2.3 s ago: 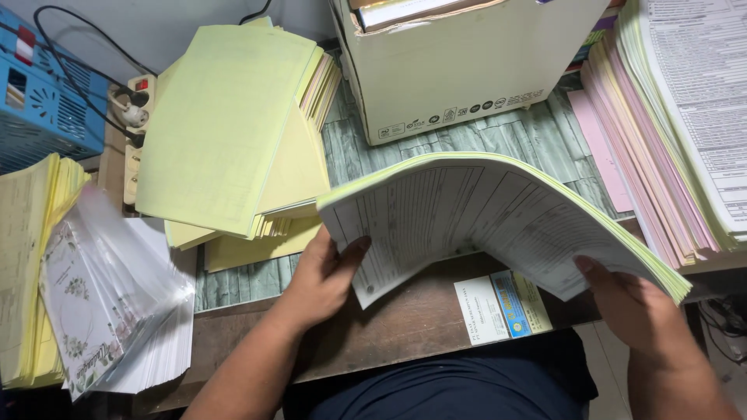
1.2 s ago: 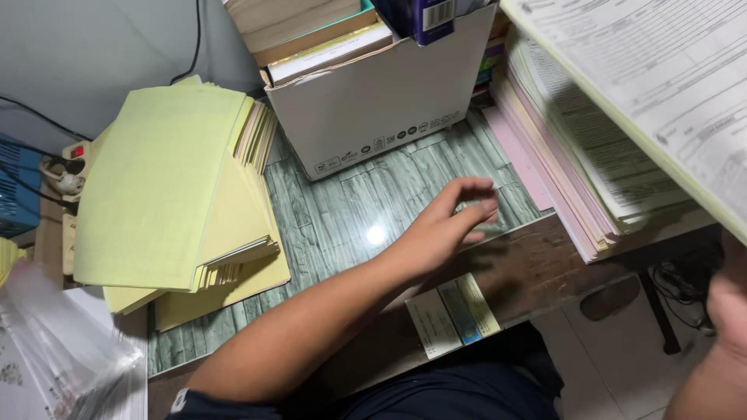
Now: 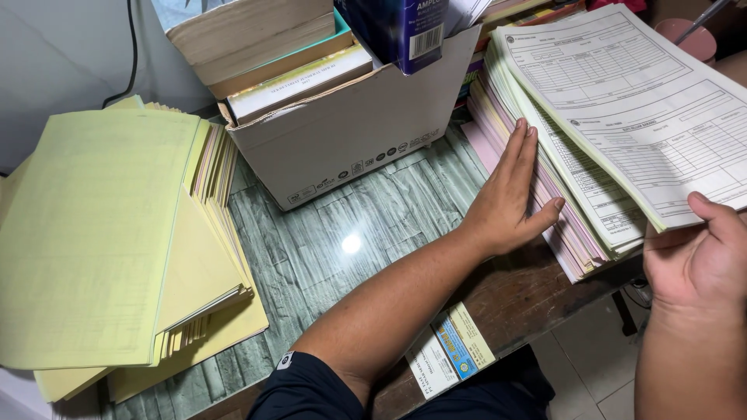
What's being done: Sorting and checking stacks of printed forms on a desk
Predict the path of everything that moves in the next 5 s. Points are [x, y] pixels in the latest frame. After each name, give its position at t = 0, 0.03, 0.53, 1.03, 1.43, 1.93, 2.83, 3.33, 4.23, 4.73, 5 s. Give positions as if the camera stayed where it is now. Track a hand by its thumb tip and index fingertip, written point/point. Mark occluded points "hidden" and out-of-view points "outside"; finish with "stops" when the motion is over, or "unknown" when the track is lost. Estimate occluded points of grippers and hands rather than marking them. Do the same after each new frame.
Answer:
stack of white and green receipt forms with round logo: [636, 111] [637, 111] [614, 116] [615, 123] [615, 119] [606, 114] [605, 122] [605, 124] [611, 129] stops
left hand: [561, 199]/[533, 128] [561, 199]/[533, 129] [555, 191]/[523, 127] [555, 147]/[501, 114] [576, 141]/[514, 113] [579, 141]/[514, 112] [577, 160]/[513, 115] stops
right hand: [691, 200]/[700, 166] [689, 201]/[706, 163] [745, 220]/[734, 223] [715, 86]/[738, 48] [627, 78]/[630, 71] [594, 43]/[617, 5] [490, 68]/[485, 31] [489, 73]/[486, 37] [488, 76]/[487, 44] [499, 78]/[491, 58] [510, 73]/[493, 38]

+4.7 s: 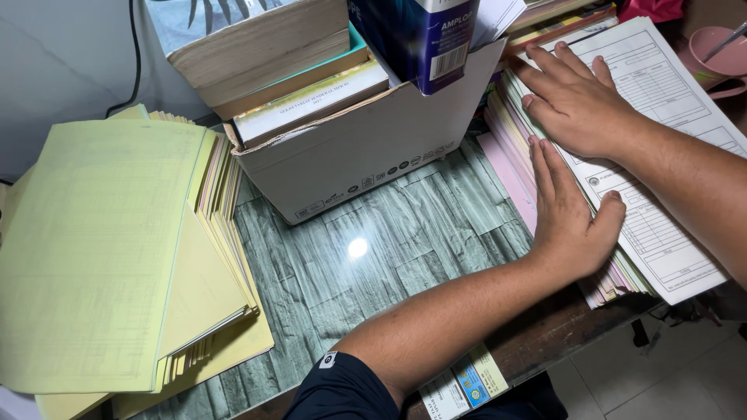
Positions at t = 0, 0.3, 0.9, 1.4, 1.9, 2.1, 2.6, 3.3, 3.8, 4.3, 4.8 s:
stack of white and green receipt forms with round logo: [644, 149] [644, 149] [644, 149] [644, 149] [644, 149] [644, 149] [667, 147] [676, 144] [569, 162] stops
left hand: [613, 198]/[545, 142] [614, 197]/[543, 141] [628, 201]/[549, 145] [699, 240]/[637, 140] [675, 206]/[633, 113] [640, 149]/[627, 85] [637, 33]/[571, 36] [632, 50]/[560, 44] [631, 142]/[612, 47] [228, 320]/[211, 298] [162, 334]/[115, 329]
right hand: [527, 95]/[517, 71] [540, 91]/[521, 51] [658, 66]/[679, 38] [736, 154]/[722, 156] unknown

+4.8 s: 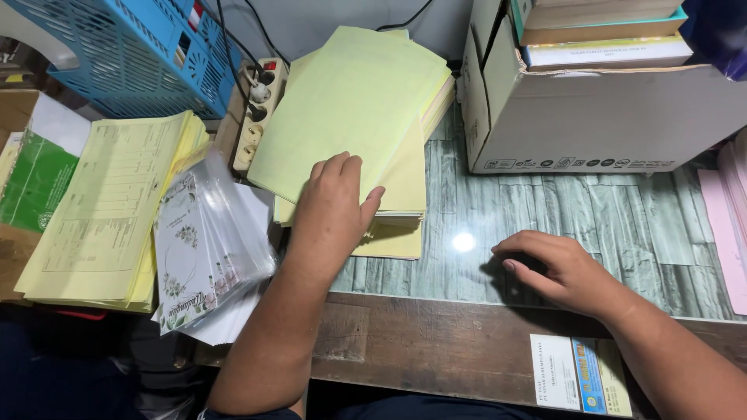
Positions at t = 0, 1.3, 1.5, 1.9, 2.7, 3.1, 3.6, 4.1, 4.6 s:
stack of white and green warehouse material request forms: [348, 117] [348, 106] [348, 92] [481, 203] [587, 277] [572, 270] [540, 306] [530, 309] [542, 313]
left hand: [380, 190]/[358, 169] [334, 180]/[359, 155] [301, 172]/[332, 139] [297, 304]/[316, 286] [446, 301]/[431, 271] [443, 296]/[431, 267] [447, 298]/[447, 257] [436, 316]/[449, 263] [440, 320]/[471, 280]
right hand: [510, 264]/[495, 254] [511, 271]/[499, 260] [513, 270]/[501, 259] [561, 256]/[610, 178] [678, 345]/[700, 324] [664, 350]/[684, 338] [639, 346]/[649, 302] [616, 380]/[632, 318] [635, 366]/[647, 303]

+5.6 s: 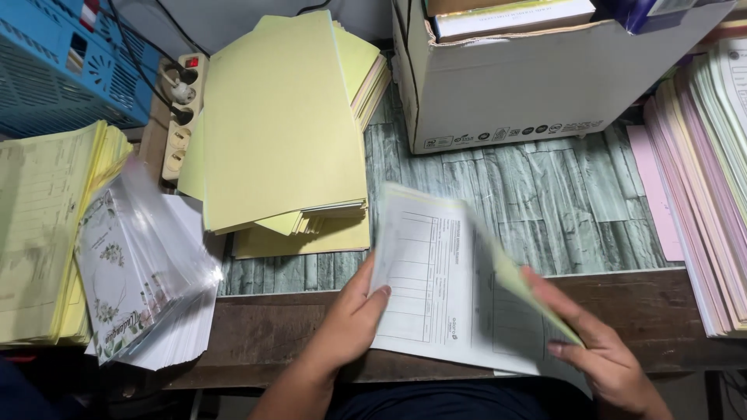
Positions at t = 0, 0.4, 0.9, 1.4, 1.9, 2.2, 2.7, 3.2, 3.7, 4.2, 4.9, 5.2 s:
stack of white and green warehouse material request forms: [473, 286] [478, 288] [496, 277] [478, 280] [497, 277] [498, 276] [474, 274] [511, 223] [501, 239] [500, 219] [503, 237] [489, 196]
left hand: [386, 290]/[393, 241] [390, 289]/[396, 246] [390, 315]/[426, 277] [387, 295]/[389, 249] [394, 304]/[407, 253] [389, 314]/[414, 264] [396, 304]/[402, 251] [382, 284]/[382, 252] [376, 275]/[378, 251] [369, 249]/[365, 225] [359, 245]/[360, 229] [365, 232]/[381, 221]
right hand: [558, 338]/[564, 266] [576, 329]/[566, 264] [574, 306]/[583, 255] [562, 321]/[561, 262] [574, 312]/[588, 258] [571, 306]/[587, 250] [553, 334]/[536, 261] [616, 293]/[653, 263] [615, 274]/[647, 272] [611, 261]/[644, 249] [646, 264]/[664, 299] [584, 262]/[600, 234]

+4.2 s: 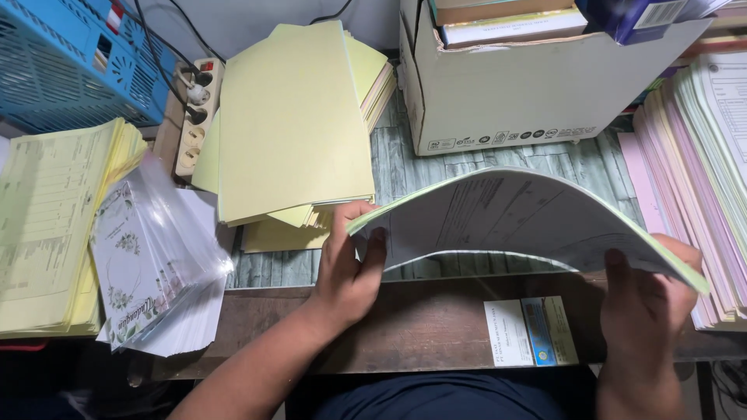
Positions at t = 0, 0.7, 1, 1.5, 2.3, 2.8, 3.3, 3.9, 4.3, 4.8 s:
stack of white and green warehouse material request forms: [508, 212] [510, 230] [497, 192] [496, 196] [533, 218] [537, 204] [525, 185] [530, 187] [484, 249] [489, 261]
left hand: [384, 237]/[380, 215] [373, 234]/[374, 219] [379, 222]/[393, 214] [394, 232]/[393, 206] [434, 273]/[444, 249] [422, 247]/[418, 210] [420, 245]/[425, 226] [402, 240]/[403, 217] [378, 236]/[384, 215] [395, 244]/[391, 212]
right hand: [611, 255]/[642, 244] [643, 259]/[660, 291] [585, 257]/[600, 231] [699, 301]/[623, 228] [587, 261]/[590, 228] [564, 250]/[569, 225] [556, 246]/[560, 226] [595, 266]/[611, 254] [656, 280]/[630, 261] [590, 279]/[590, 245]

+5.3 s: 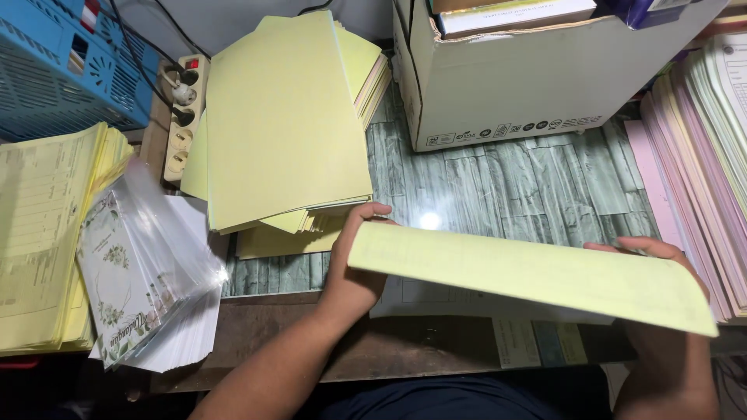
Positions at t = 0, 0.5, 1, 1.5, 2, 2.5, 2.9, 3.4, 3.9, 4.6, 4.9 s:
stack of white and green warehouse material request forms: [514, 274] [514, 220] [514, 248] [510, 263] [495, 260] [493, 259] [479, 250] [508, 251] [481, 244] [483, 246] [490, 248]
left hand: [396, 247]/[393, 214] [398, 253]/[374, 219] [398, 242]/[399, 215] [411, 273]/[433, 226] [407, 270]/[405, 221] [414, 275]/[417, 220] [404, 260]/[401, 206] [412, 283]/[442, 239] [405, 263]/[410, 209] [400, 264]/[417, 216] [401, 268]/[424, 221]
right hand: [635, 261]/[621, 242] [596, 271]/[640, 248] [624, 270]/[639, 248] [590, 290]/[603, 235] [580, 298]/[576, 234] [575, 301]/[587, 236] [562, 307]/[559, 251] [585, 284]/[600, 228] [552, 303]/[560, 238] [553, 298]/[548, 245] [563, 292]/[567, 252]

